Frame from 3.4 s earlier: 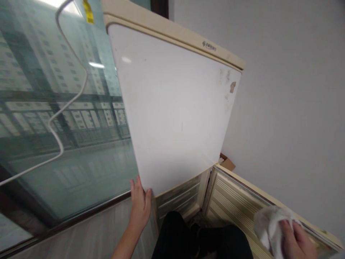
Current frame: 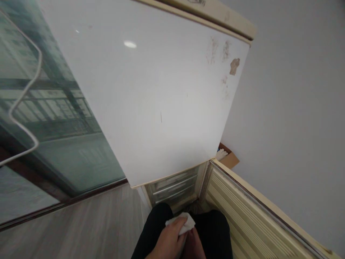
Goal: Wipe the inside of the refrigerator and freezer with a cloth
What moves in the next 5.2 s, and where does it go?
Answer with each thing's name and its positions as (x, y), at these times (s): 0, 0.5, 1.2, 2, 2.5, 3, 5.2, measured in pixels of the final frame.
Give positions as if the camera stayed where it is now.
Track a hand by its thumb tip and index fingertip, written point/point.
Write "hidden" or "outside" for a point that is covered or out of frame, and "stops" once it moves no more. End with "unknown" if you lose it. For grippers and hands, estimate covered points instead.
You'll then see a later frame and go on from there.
white cleaning cloth: (183, 222) (215, 244) (201, 252) (213, 254) (209, 254) (209, 252) hidden
white plastic freezer drawer: (172, 183) (172, 183) (172, 183) (175, 183) (174, 188) (179, 197) (181, 197)
left hand: (185, 235)/(190, 223) outside/(201, 253) (193, 245)/(189, 242) (171, 174)/(173, 175) (175, 196)/(177, 196) (185, 217)/(185, 218) unknown
right hand: (191, 226)/(179, 226) (222, 237)/(208, 239) (205, 231)/(197, 238) (220, 234)/(207, 240) (216, 232)/(205, 238) (216, 231)/(204, 237) (201, 213)/(197, 201)

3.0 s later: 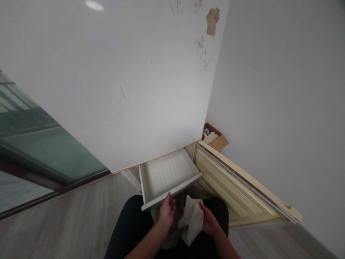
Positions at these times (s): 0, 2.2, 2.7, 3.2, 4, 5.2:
white cleaning cloth: (191, 219) hidden hidden (170, 165) (171, 163) hidden
right hand: (199, 203)/(188, 209) (187, 190)/(184, 181) stops

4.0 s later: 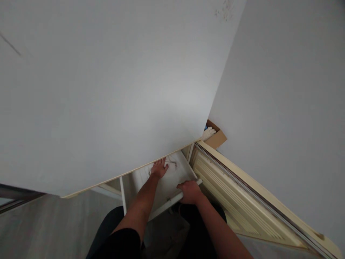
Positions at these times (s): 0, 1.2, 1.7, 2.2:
white cleaning cloth: (163, 165) hidden (149, 211) (175, 195)
right hand: (178, 200)/(179, 192) (181, 201)/(179, 192) (178, 203)/(174, 185) (174, 208)/(173, 179)

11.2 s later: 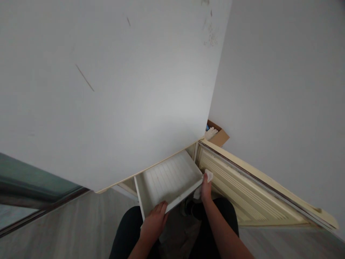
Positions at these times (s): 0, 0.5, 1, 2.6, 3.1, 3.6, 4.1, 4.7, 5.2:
white cleaning cloth: (205, 180) (197, 165) (199, 168) hidden hidden (187, 179) (181, 193) (196, 180) (167, 208)
left hand: (170, 212)/(169, 205) (165, 212)/(168, 204) (165, 212)/(168, 203) (163, 216)/(156, 202) (162, 216)/(154, 199) (161, 216)/(155, 201) (161, 215)/(156, 207) (162, 215)/(157, 213) (153, 222)/(156, 208)
right hand: (207, 174)/(204, 170) (188, 168)/(195, 163) (198, 174)/(198, 167) unknown

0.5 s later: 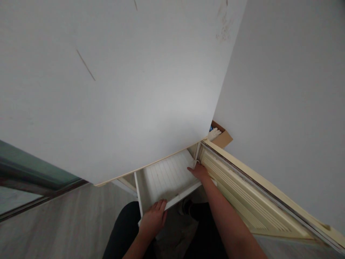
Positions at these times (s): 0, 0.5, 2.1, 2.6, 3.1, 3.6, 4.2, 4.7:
white cleaning cloth: (197, 165) (199, 169) hidden hidden (187, 179) (180, 192) (196, 181) (164, 206)
left hand: (163, 210)/(166, 202) (162, 210)/(166, 201) (160, 213)/(154, 199) (159, 213)/(153, 196) (158, 213)/(154, 198) (158, 213)/(154, 204) (159, 213)/(154, 210) (150, 218)/(154, 205)
right hand: (188, 168)/(195, 163) (198, 175)/(199, 167) unknown

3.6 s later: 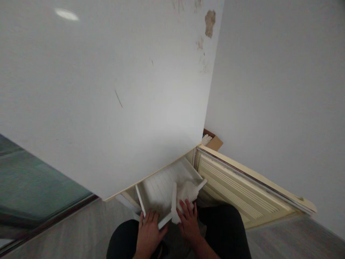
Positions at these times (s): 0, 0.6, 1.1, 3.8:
white cleaning cloth: (183, 198) (197, 184) (171, 213) (175, 221)
left hand: (164, 223)/(159, 214) (166, 222)/(160, 221) (158, 230)/(159, 216) (167, 221)/(161, 220)
right hand: (180, 222)/(174, 209) (196, 195)/(194, 186) (161, 229)/(159, 223) (173, 213)/(158, 215)

